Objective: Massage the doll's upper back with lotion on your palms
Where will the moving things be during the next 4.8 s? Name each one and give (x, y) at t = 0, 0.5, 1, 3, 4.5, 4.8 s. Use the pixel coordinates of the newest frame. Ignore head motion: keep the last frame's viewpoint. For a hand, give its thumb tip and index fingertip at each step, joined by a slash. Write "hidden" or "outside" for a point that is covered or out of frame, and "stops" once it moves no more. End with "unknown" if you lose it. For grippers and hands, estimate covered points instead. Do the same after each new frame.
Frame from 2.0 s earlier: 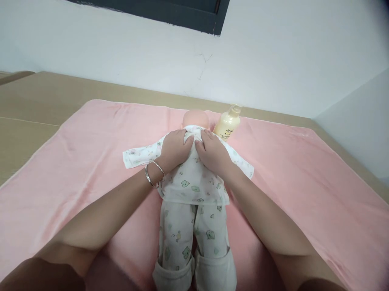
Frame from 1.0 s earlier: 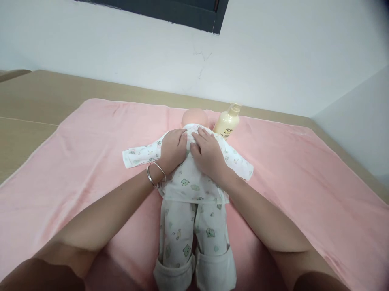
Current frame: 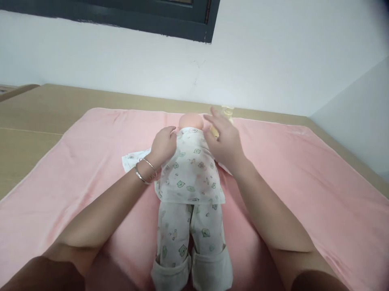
left hand: (177, 132)/(181, 131) (213, 95)/(218, 102) (191, 89)/(214, 95) unknown
right hand: (206, 130)/(200, 117) (219, 118)/(221, 99) (221, 120)/(219, 106) (167, 167)/(171, 99) unknown

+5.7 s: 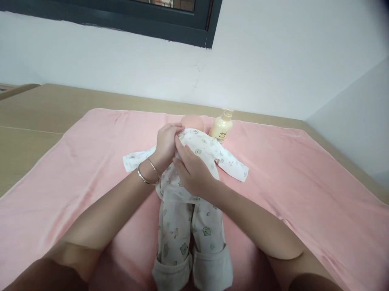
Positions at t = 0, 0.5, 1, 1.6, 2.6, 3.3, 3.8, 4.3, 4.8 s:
left hand: (183, 128)/(184, 125) (182, 141)/(185, 132) (182, 143)/(185, 134) (181, 140)/(187, 136) (182, 142)/(186, 136) (183, 139)/(186, 141) (186, 144)/(187, 147) (188, 146)/(189, 151) (187, 139)/(184, 142)
right hand: (176, 158)/(172, 136) (189, 144)/(194, 133) (187, 149)/(193, 133) (192, 145)/(202, 135) (194, 141)/(197, 132) (192, 147)/(196, 143) (192, 145)/(196, 143) (195, 141)/(199, 139) (194, 143)/(197, 134)

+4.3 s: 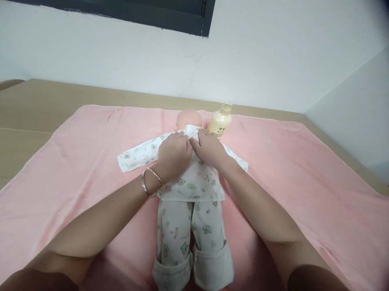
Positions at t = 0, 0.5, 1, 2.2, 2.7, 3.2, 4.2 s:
left hand: (185, 143)/(187, 148) (184, 136)/(181, 139) (183, 137)/(182, 141) (182, 135)/(180, 144) (182, 137)/(182, 145) stops

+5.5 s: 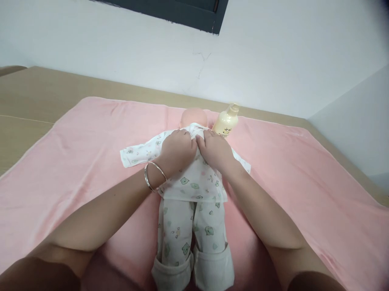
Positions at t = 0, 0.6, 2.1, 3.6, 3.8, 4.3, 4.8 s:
left hand: (192, 140)/(189, 147) (191, 136)/(187, 137) (187, 134)/(193, 135) (210, 130)/(209, 129) (223, 102)/(223, 111) (216, 87)/(223, 93) (177, 84)/(215, 81)
right hand: (199, 136)/(201, 136) (198, 138)/(199, 132) (195, 141)/(187, 134) (223, 121)/(233, 94) (222, 121)/(228, 98) (226, 119)/(230, 100) (223, 117)/(229, 99)

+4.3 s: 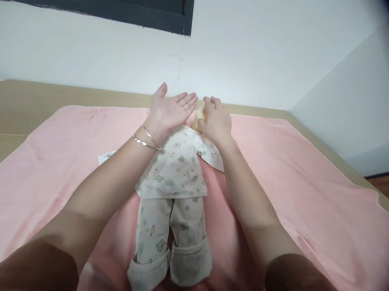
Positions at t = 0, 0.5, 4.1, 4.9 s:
left hand: (183, 87)/(194, 92) (132, 87)/(171, 81) (163, 130)/(170, 127) (159, 136)/(167, 132)
right hand: (201, 117)/(203, 99) (198, 115)/(202, 98) (162, 145)/(159, 130) (168, 141)/(173, 129)

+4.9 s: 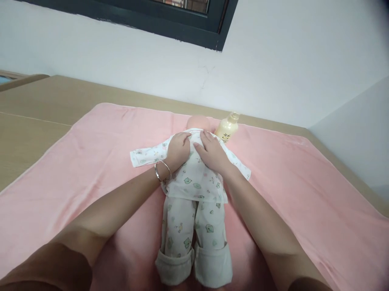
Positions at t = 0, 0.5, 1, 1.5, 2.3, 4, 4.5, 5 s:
left hand: (186, 139)/(193, 136) (186, 139)/(193, 135) (190, 140)/(195, 141) (194, 139)/(195, 139) (189, 140)/(189, 145) unknown
right hand: (195, 144)/(199, 134) (197, 142)/(200, 132) (198, 141)/(200, 132) (199, 147)/(200, 140) (198, 149)/(201, 143) (193, 147)/(188, 122) (203, 141)/(201, 134) (200, 144)/(198, 134)

